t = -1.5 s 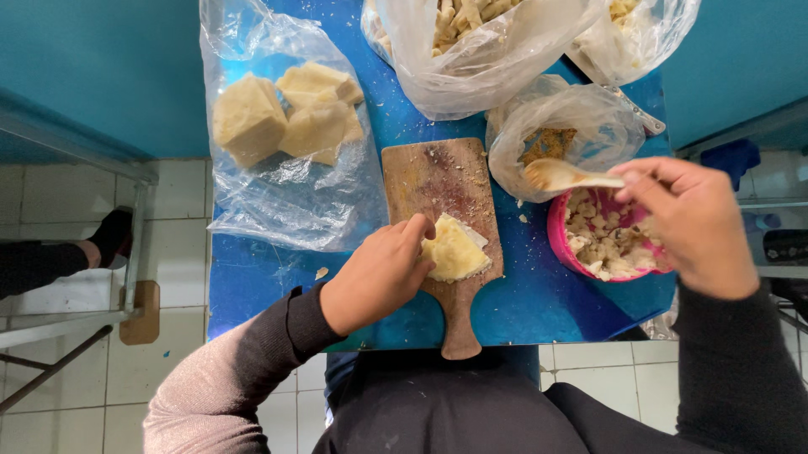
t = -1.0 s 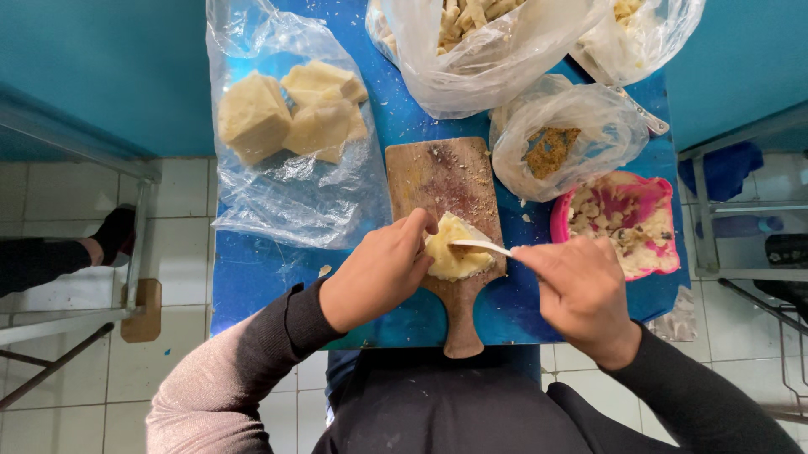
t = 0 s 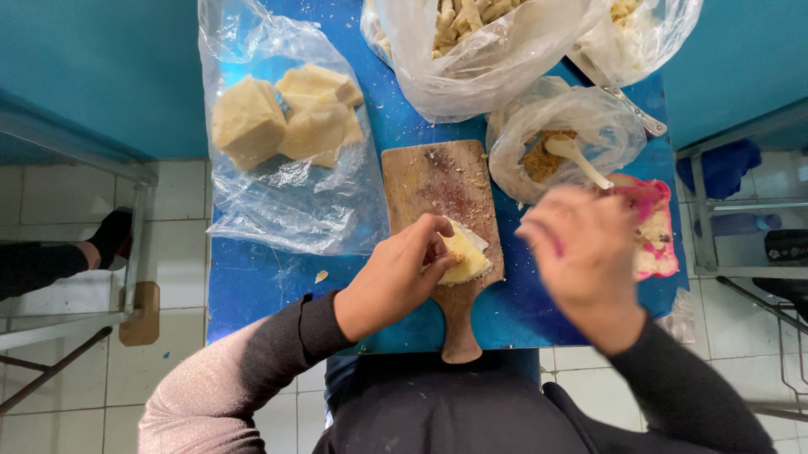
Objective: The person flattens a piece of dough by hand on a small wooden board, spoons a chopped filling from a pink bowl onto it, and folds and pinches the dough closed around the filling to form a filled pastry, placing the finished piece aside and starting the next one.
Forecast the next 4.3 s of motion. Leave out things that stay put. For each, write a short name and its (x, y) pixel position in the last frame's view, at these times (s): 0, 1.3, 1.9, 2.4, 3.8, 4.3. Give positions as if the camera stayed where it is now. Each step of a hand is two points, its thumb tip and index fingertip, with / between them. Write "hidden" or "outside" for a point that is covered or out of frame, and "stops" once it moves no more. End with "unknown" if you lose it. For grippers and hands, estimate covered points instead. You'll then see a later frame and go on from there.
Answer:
thin yellow dough wrapper: (462, 255) (453, 247) (448, 244) stops
left hand: (452, 262)/(447, 235) (438, 272)/(451, 262) (439, 263)/(439, 253) (439, 272)/(441, 262) (431, 265)/(437, 257) (437, 260)/(441, 254)
right hand: (521, 232)/(530, 219) (471, 282)/(466, 263) (456, 257)/(467, 258) (463, 271)/(457, 255) (457, 260)/(459, 247) (463, 258)/(454, 245)

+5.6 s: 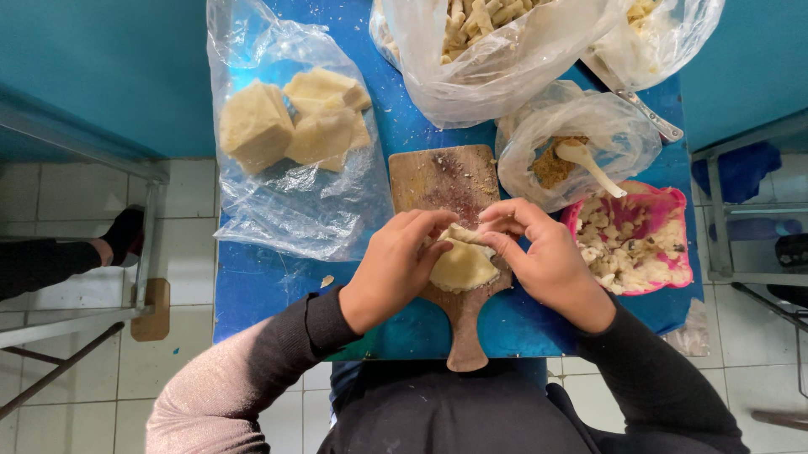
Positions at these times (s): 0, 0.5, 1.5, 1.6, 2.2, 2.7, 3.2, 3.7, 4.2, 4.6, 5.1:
thin yellow dough wrapper: (465, 235) (461, 237) (489, 58) outside hidden hidden hidden hidden hidden hidden hidden
left hand: (449, 246)/(452, 217) (453, 245)/(450, 229) (455, 98)/(461, 79) (474, 32)/outside (451, 223)/(460, 191) (534, 104)/(516, 61) (517, 133)/(531, 89) (521, 132)/(530, 101) (515, 132)/(522, 101) (513, 146)/(530, 109) (476, 227)/(488, 192)
right hand: (485, 236)/(483, 216) (478, 252)/(469, 234) (474, 304)/(491, 261) (471, 317)/(485, 282) (613, 187)/(574, 166) (646, 67)/(641, 56) (564, 107)/(554, 113) (623, 66)/(595, 66) (587, 91)/(575, 93) (670, 81)/(661, 67) (636, 209)/(594, 184)

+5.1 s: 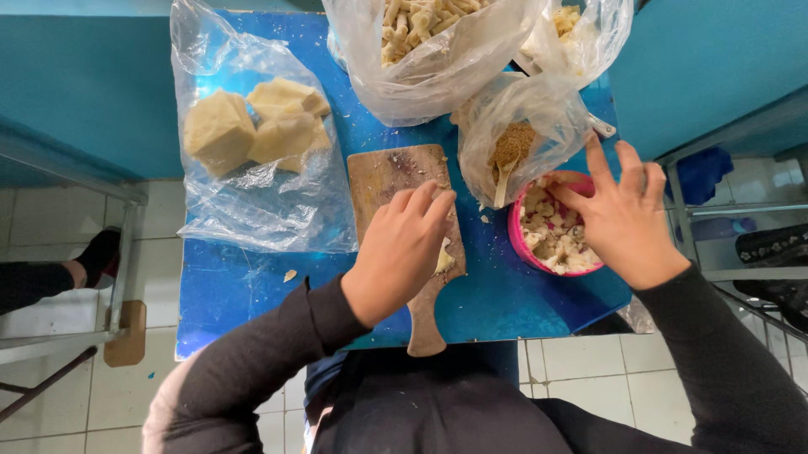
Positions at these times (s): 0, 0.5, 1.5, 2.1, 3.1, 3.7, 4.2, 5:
left hand: (441, 227)/(450, 193) (389, 275)/(390, 241) (420, 289)/(418, 265) (418, 288)/(416, 265) (409, 291)/(407, 269) (409, 289)/(408, 274) (411, 290)/(407, 280) (393, 287)/(393, 268)
right hand: (594, 208)/(554, 186) (607, 215)/(577, 211) (481, 243)/(442, 213) (480, 249)/(440, 221) (643, 316)/(597, 284) (487, 346)/(481, 294) (443, 321)/(427, 284) (418, 322)/(406, 280)

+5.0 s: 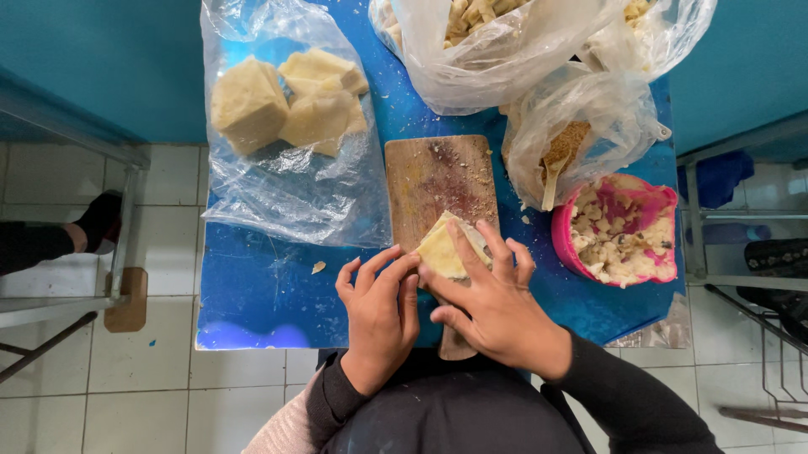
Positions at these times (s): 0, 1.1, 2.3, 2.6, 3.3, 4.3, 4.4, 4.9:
white plastic spoon: (552, 183) (552, 183) (554, 151) (573, 146) (590, 126) (534, 213) (511, 230) (466, 253)
left hand: (411, 277)/(413, 258) (413, 272)/(409, 257) (406, 262)/(403, 249) (408, 262)/(405, 249) (416, 257)/(406, 250) (415, 261)/(414, 251) (417, 260)/(417, 252) (426, 257)/(426, 239)
right hand: (435, 315)/(425, 271) (536, 291)/(537, 266) (588, 176)/(560, 174) (589, 154)/(583, 134) (609, 106)/(600, 111) (582, 192)/(567, 196) (548, 211)/(533, 213) (493, 279)/(486, 265)

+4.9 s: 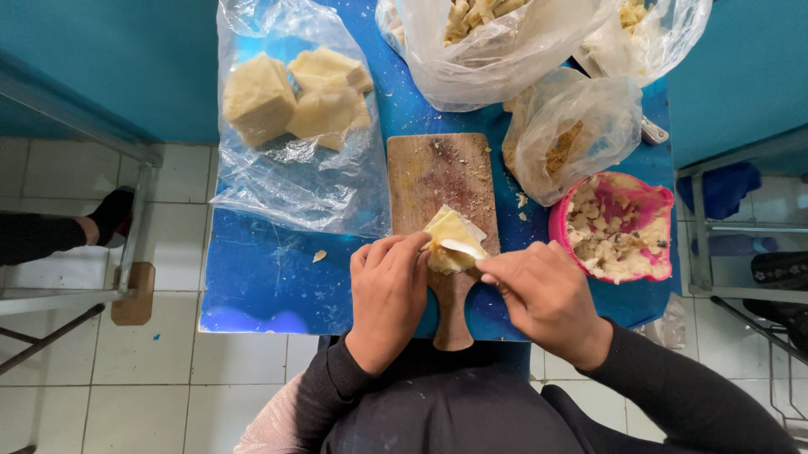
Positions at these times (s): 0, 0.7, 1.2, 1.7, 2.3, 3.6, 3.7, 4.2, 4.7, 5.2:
white plastic spoon: (465, 250) (594, 146) (569, 167) stops
left hand: (427, 254)/(427, 236) (434, 259)/(442, 232) (435, 266)/(448, 227) (439, 269)/(450, 243) (440, 273)/(451, 252) (444, 253)/(438, 247) (437, 253)/(439, 240) (430, 262)/(442, 256) (436, 260)/(440, 253) (420, 257)/(435, 246)
right hand: (492, 277)/(485, 263) (618, 164)/(615, 162) (484, 265)/(491, 253) (479, 266)/(482, 257) (475, 262)/(469, 245) (466, 253)/(473, 254) (465, 255)/(471, 250) (461, 261)/(460, 251) (463, 261)/(461, 254) (462, 249)/(460, 243)

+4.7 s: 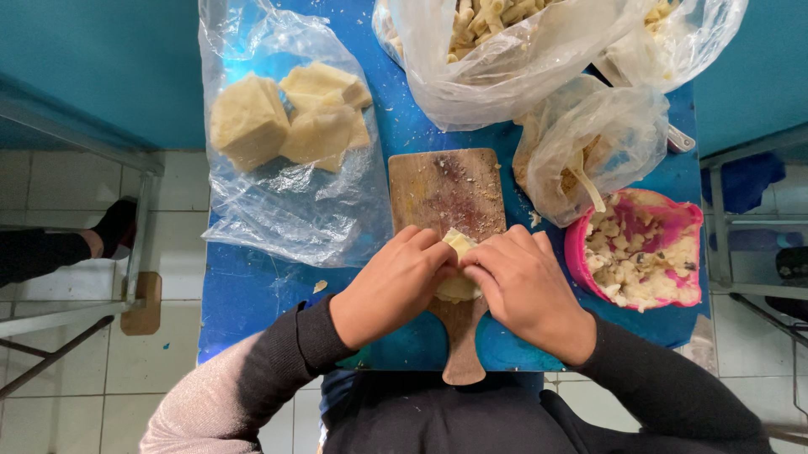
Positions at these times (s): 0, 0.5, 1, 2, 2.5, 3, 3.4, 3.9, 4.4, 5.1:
thin yellow dough wrapper: (458, 248) (456, 246) (458, 239) (470, 217) (531, 114) hidden hidden hidden hidden hidden
left hand: (443, 274)/(447, 267) (426, 271)/(442, 259) (433, 265)/(447, 248) (449, 234)/(457, 210) (464, 242)/(457, 226) (437, 273)/(427, 261) (434, 271)/(426, 264) (433, 277)/(421, 262) (440, 276)/(428, 264) (442, 277)/(428, 266)
right hand: (472, 274)/(469, 267) (471, 262)/(468, 255) (479, 258)/(465, 244) (494, 221)/(486, 199) (555, 135)/(554, 102) (672, 187)/(641, 180) (666, 239)/(646, 220) (674, 237)/(639, 231) (514, 269)/(459, 245) (506, 255)/(461, 228)

